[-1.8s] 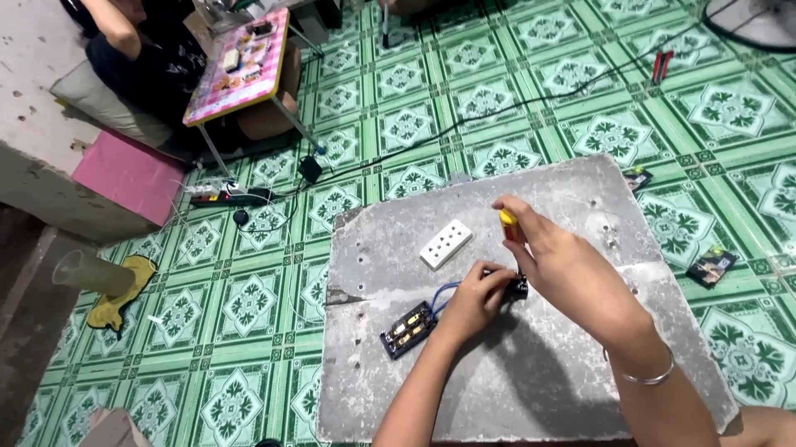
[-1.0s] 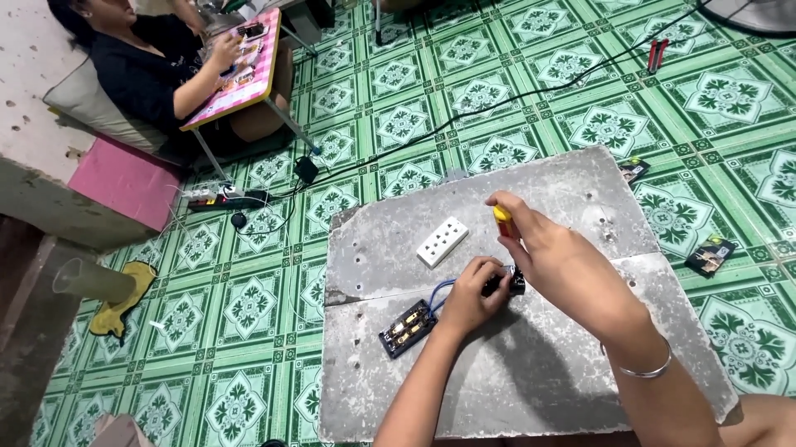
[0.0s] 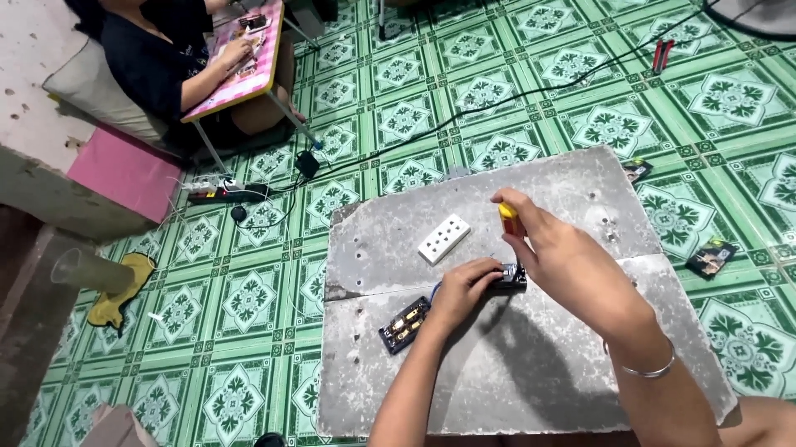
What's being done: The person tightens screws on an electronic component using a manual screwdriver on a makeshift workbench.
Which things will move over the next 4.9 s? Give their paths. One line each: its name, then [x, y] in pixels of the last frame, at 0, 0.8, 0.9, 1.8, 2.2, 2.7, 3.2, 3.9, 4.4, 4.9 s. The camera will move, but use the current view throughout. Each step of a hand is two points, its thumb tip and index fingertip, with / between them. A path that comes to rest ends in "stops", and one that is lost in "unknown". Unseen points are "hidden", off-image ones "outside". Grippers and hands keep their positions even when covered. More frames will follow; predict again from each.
yellow and red screwdriver: [512, 231] [521, 222] [524, 223] [530, 220] [516, 224] [520, 225] [511, 230] [502, 236] [514, 227] [518, 230]
left hand: [495, 277]/[498, 267] [500, 278]/[502, 269] [502, 280]/[504, 272] [502, 280]/[507, 271] [504, 279]/[509, 269] [507, 279]/[511, 267] [506, 277]/[510, 265] [513, 440]/[499, 386] [500, 326]/[498, 298] [518, 292]/[512, 260]
right hand: [511, 241]/[503, 196] [519, 228]/[516, 177] [522, 227]/[520, 175] [526, 224]/[534, 171] [487, 201]/[500, 188] [503, 192]/[521, 187] [498, 209]/[503, 190] [499, 240]/[477, 201] [505, 226]/[513, 182] [522, 240]/[500, 175]

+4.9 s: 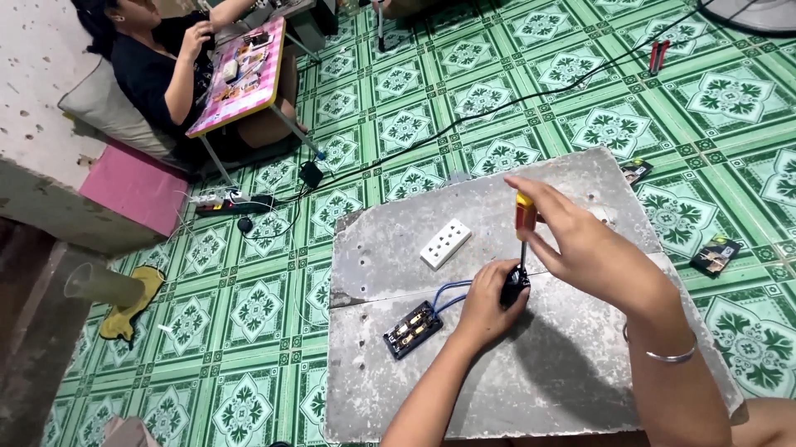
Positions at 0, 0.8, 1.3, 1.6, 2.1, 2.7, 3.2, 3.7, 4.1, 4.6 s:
yellow and red screwdriver: [525, 228] [510, 230] [506, 232] [506, 230] [509, 229] [513, 230] [519, 234] [518, 234] [523, 230] [534, 231]
right hand: [529, 238]/[506, 174] [513, 239]/[488, 190] [510, 244]/[480, 196] [509, 244]/[482, 194] [510, 240]/[498, 179] [516, 241]/[511, 220] [520, 247]/[519, 226] [520, 251]/[517, 227] [524, 244]/[526, 225] [530, 245]/[537, 229]

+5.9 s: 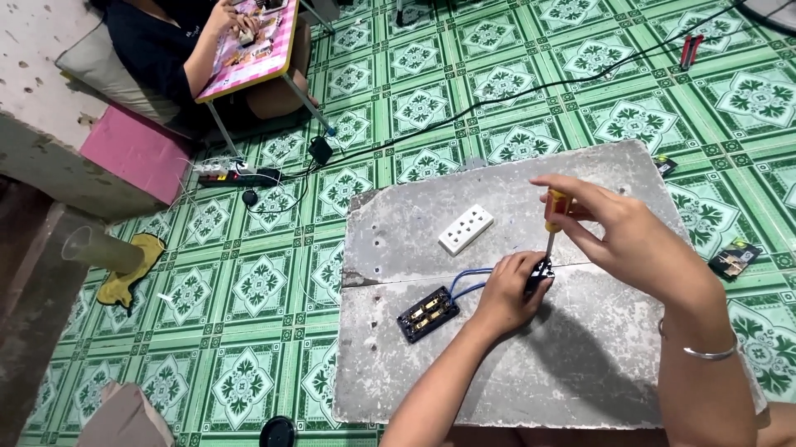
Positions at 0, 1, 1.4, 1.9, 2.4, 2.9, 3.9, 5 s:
yellow and red screwdriver: [555, 219] [598, 200] [619, 189] [590, 173] [598, 172] [596, 176] [603, 178] [587, 207]
left hand: [548, 283]/[543, 253] [548, 278]/[537, 246] [550, 281]/[548, 254] [536, 267]/[519, 233] [479, 260]/[471, 252] [477, 259]/[467, 249] [483, 266]/[473, 255] [549, 279]/[549, 261]
right hand: [558, 228]/[537, 174] [606, 205]/[626, 142] [656, 176]/[694, 115] [628, 155]/[642, 113] [640, 152]/[659, 108] [636, 160]/[657, 114] [644, 164]/[664, 113] [587, 217]/[587, 149]

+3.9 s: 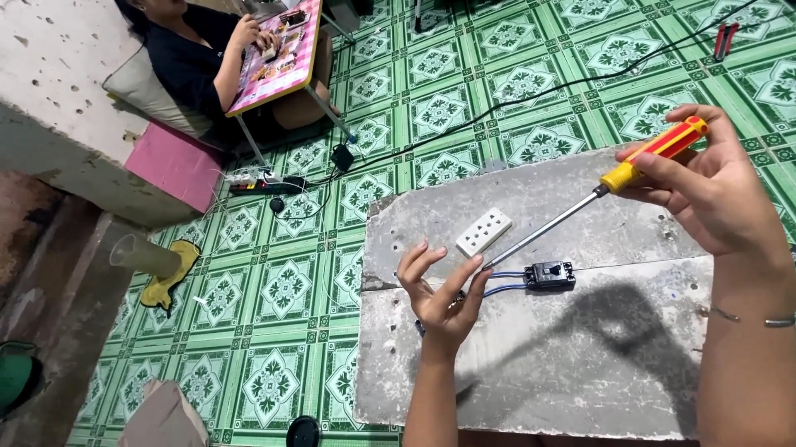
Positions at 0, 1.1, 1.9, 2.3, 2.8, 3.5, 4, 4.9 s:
yellow and red screwdriver: [612, 181] [595, 212] [694, 163] [589, 208] [574, 213] [569, 215] [570, 224] [569, 226]
left hand: [490, 273]/[479, 262] [562, 285]/[562, 267] [560, 286]/[555, 267] [560, 286]/[555, 268] [560, 285]/[544, 272] [564, 288]/[537, 275] stops
right hand: [654, 166]/[675, 114] [596, 222]/[591, 153] [668, 172]/[727, 112] [585, 219]/[593, 146] [566, 222]/[569, 160] [560, 223]/[560, 167] [576, 232]/[563, 180] [566, 227]/[568, 188]

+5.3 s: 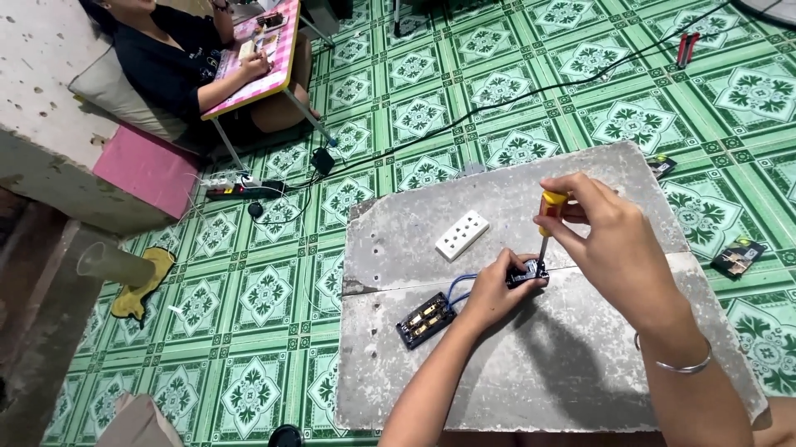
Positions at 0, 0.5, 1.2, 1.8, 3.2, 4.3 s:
left hand: [543, 285]/[515, 272] [541, 284]/[515, 271] [542, 283]/[515, 270] [541, 282]/[520, 270] [541, 286]/[524, 257] [538, 283]/[530, 255]
right hand: [541, 225]/[547, 187] [552, 230]/[559, 180] [554, 222]/[557, 170] [550, 223]/[552, 172] [552, 219]/[561, 167] [548, 225]/[564, 175]

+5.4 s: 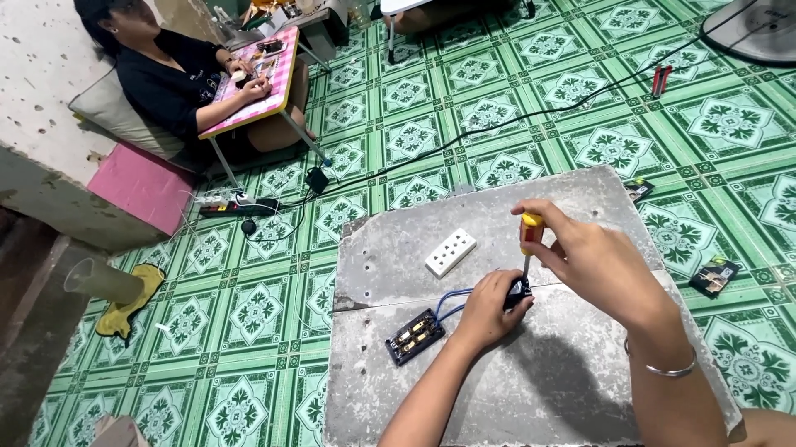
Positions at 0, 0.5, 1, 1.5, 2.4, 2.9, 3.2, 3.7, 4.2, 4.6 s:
left hand: [529, 301]/[522, 274] [530, 299]/[522, 272] [528, 300]/[521, 273] [529, 300]/[521, 273] [529, 300]/[521, 273] [530, 299]/[521, 274] [528, 300]/[520, 273] [531, 301]/[523, 273] [530, 301]/[523, 274] [434, 252]/[438, 238]
right hand: [532, 252]/[520, 202] [538, 243]/[540, 203] [532, 249]/[531, 211] [534, 249]/[533, 216] [534, 251]/[532, 215] [536, 249]/[537, 210] [533, 251]/[532, 213] [533, 251]/[533, 213] [534, 248]/[533, 211] [539, 247]/[540, 202]

